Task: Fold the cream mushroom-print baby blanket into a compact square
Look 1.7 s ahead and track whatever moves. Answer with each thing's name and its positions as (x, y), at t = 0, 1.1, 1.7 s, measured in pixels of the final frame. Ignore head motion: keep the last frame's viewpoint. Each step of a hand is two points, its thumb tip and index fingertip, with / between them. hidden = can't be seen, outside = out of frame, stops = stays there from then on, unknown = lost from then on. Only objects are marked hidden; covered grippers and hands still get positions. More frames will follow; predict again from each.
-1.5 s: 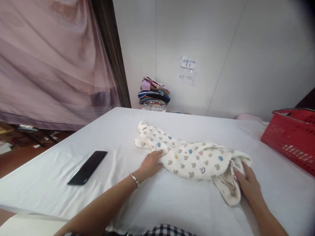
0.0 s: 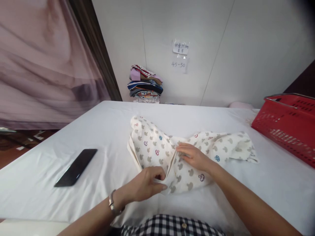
cream mushroom-print baby blanket: (186, 163) (185, 156) (188, 156)
left hand: (164, 187)/(161, 184) (147, 127)/(150, 126) (167, 182)/(169, 175)
right hand: (183, 154)/(176, 151) (202, 183)/(194, 179) (216, 170)/(210, 170)

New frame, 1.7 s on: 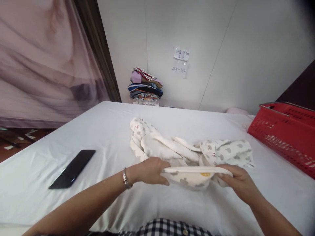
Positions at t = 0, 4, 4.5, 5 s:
cream mushroom-print baby blanket: (190, 159) (188, 159) (182, 149) (178, 141)
left hand: (168, 185)/(170, 178) (100, 200)/(95, 202) unknown

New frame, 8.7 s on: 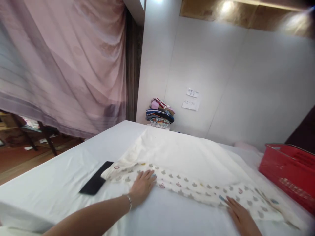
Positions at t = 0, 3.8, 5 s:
cream mushroom-print baby blanket: (190, 167) (181, 180) (165, 176)
left hand: (154, 183)/(157, 178) (175, 207)/(176, 194) (172, 214)/(177, 195)

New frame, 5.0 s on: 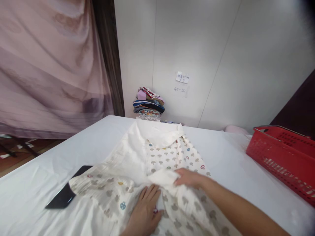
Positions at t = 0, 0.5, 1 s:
cream mushroom-print baby blanket: (148, 177) (160, 176) (170, 176)

